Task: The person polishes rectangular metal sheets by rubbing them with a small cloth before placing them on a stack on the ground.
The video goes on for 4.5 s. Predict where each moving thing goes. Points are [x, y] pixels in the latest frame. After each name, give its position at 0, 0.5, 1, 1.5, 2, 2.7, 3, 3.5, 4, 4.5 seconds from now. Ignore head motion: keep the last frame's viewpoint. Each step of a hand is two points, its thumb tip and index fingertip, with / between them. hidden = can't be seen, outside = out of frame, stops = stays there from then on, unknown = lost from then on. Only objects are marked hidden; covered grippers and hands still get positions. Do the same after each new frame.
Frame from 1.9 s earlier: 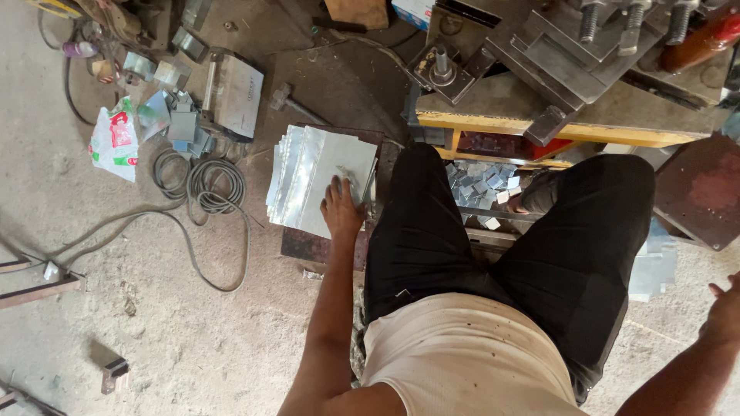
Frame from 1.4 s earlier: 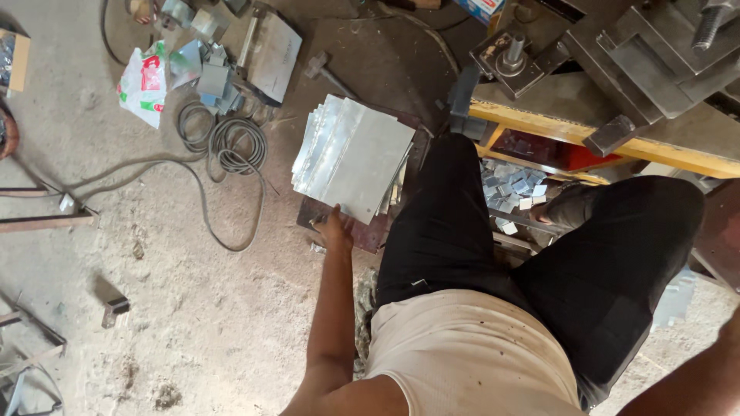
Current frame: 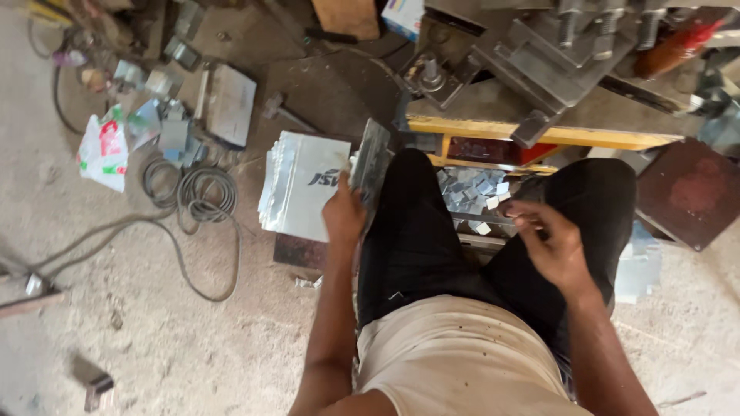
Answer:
plain rectangular metal sheet: [370, 171] [440, 178] [561, 168] [572, 126] [574, 134] [579, 128] [519, 168] [532, 148] [551, 144] [584, 185]
left hand: [359, 192]/[346, 174] [384, 189]/[380, 189] [514, 159]/[503, 113] [529, 218]/[549, 183] [546, 169]/[556, 159] [550, 169]/[557, 161] [473, 212]/[471, 200] [511, 198]/[505, 173] [531, 164]/[514, 146] [483, 311]/[535, 293]
right hand: [517, 222]/[515, 207] [504, 249]/[514, 207] [567, 216]/[569, 195] [605, 162]/[595, 148] [619, 159]/[605, 143] [634, 160]/[601, 143] [571, 221]/[547, 201] [595, 171]/[603, 153] [655, 161]/[671, 144] [585, 232]/[617, 213]

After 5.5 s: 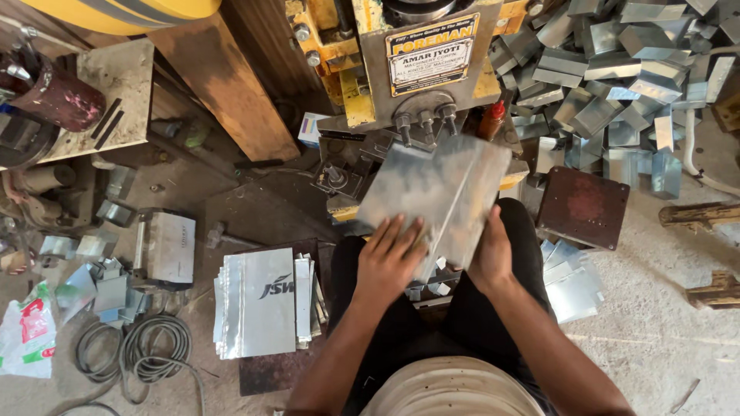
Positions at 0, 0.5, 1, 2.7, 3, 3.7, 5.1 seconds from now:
plain rectangular metal sheet: [435, 202] [425, 226] [432, 202] [494, 196] [529, 233] [610, 319] hidden
metal sheet with JSW logo: [259, 302] [259, 302] [259, 302] [259, 302] [255, 289] [274, 289] [251, 288]
left hand: [421, 254]/[420, 245] [406, 285]/[403, 262] [416, 253]/[412, 234] [339, 247]/[337, 230] [249, 284]/[210, 289] [274, 287]/[243, 294] [289, 284]/[271, 264]
right hand: [493, 206]/[458, 199] [464, 258]/[457, 240] [472, 217]/[467, 201] [535, 214]/[536, 205] unknown

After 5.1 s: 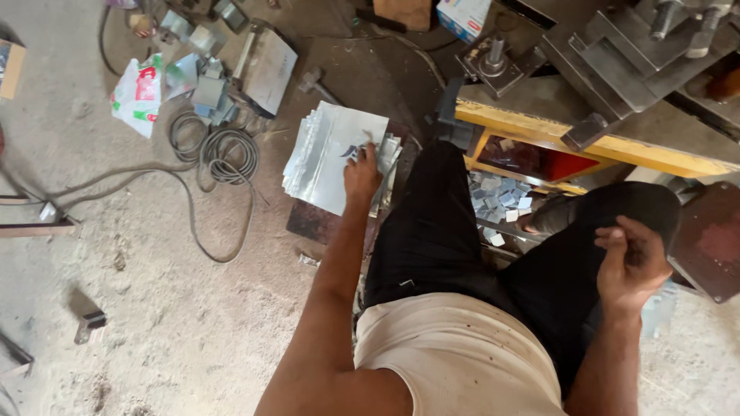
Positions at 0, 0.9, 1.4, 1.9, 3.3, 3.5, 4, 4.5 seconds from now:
metal sheet with JSW logo: [342, 158] [607, 214] [689, 168] [691, 159] [671, 161] [642, 212] [663, 188] [710, 166]
left hand: [374, 172]/[367, 143] [535, 167]/[537, 120] [582, 256]/[610, 215] [598, 204]/[607, 197] [588, 173]/[570, 146] [571, 230]/[577, 188] [571, 294]/[609, 249] [605, 195]/[627, 186]
right hand: [623, 230]/[623, 227] [596, 269]/[607, 244] [667, 198]/[672, 175] [699, 207]/[667, 178] [696, 206]/outside [680, 224]/[739, 203] [658, 218]/[653, 204] [704, 178]/[696, 161]

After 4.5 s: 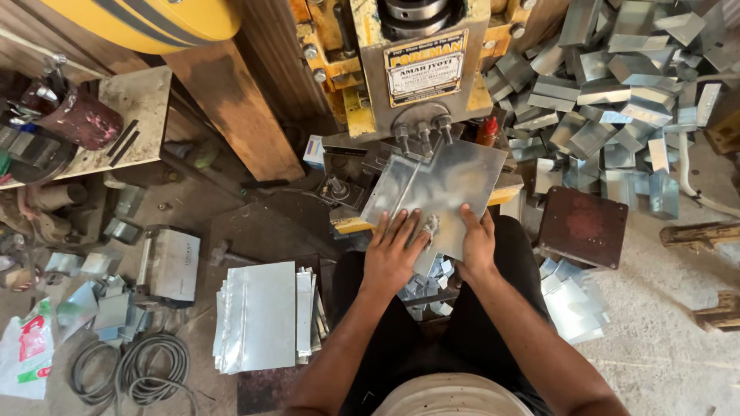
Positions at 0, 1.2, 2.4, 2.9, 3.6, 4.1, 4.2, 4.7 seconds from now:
metal sheet with JSW logo: [437, 202] [416, 198] [580, 317] hidden hidden hidden hidden hidden
plain rectangular metal sheet: [260, 315] [260, 315] [260, 315] [260, 315] [249, 301] stops
left hand: [418, 240]/[425, 230] [400, 231]/[389, 217] [262, 352]/[240, 365] [225, 322]/[176, 337] [260, 316]/[223, 306] [294, 302]/[264, 293] [299, 302]/[268, 294] [297, 301]/[277, 286]
right hand: [466, 204]/[462, 195] [453, 211]/[449, 199] [604, 290]/[613, 302] [548, 315]/[549, 315] [514, 245]/[515, 249] [402, 335]/[411, 332] [393, 337]/[403, 333] [333, 341]/[346, 330]

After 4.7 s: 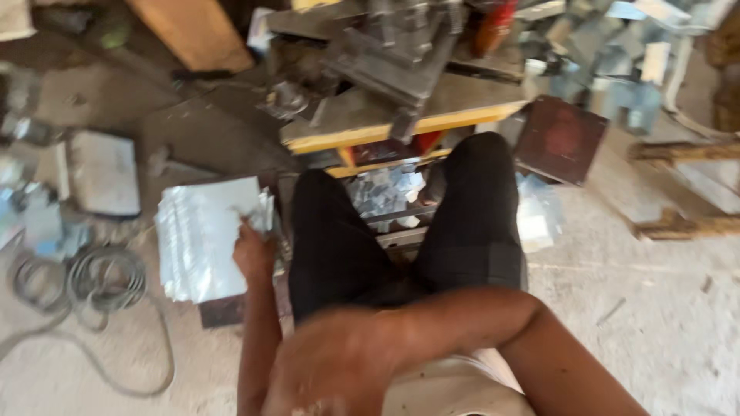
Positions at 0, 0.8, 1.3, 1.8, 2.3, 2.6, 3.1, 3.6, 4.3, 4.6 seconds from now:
plain rectangular metal sheet: [215, 237] [333, 209] [417, 174] [406, 131] [379, 177] [396, 173] [402, 137] [402, 208] [414, 119] [423, 114]
left hand: [270, 233]/[244, 218] [258, 227]/[214, 208] [375, 207]/[346, 161] [390, 180]/[395, 166] [358, 241]/[353, 221] [386, 228]/[378, 203] [389, 171]/[381, 154] [383, 259]/[386, 214] [415, 285]/[410, 213] [413, 229]/[414, 184]
right hand: [316, 303]/[331, 289] [416, 259]/[405, 221] [445, 203]/[449, 177] [438, 155]/[445, 129] [436, 219]/[425, 196] [451, 185]/[445, 167] [484, 131]/[469, 117] [476, 184]/[475, 162] [451, 142]/[452, 127] [465, 125]/[458, 109]

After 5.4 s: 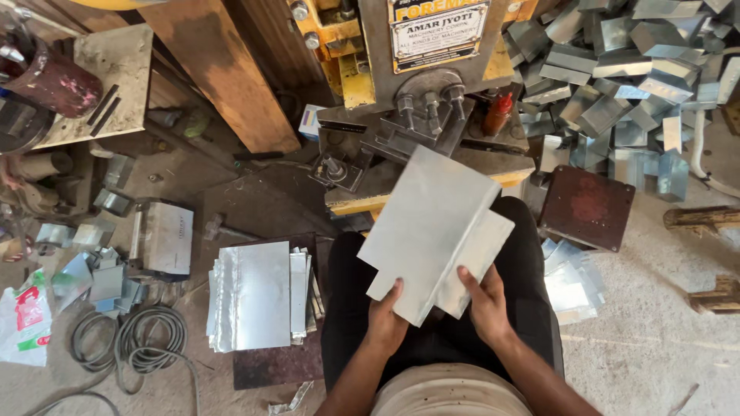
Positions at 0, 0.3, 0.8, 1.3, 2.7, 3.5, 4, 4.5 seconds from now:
plain rectangular metal sheet: [435, 237] [428, 199] [447, 195] hidden hidden hidden hidden hidden
plain rectangular metal sheet: [254, 296] [254, 296] [254, 296] [254, 296] [254, 296] [256, 285] [263, 284] [275, 279]
left hand: [397, 280]/[403, 264] [405, 234]/[399, 221] [410, 223]/[407, 213] [276, 291]/[240, 299] [260, 302]/[255, 311] [257, 299]/[209, 302] [254, 298]/[212, 291] [270, 284]/[231, 290]
right hand: [461, 266]/[461, 246] [468, 204]/[463, 192] [484, 198]/[484, 192] unknown

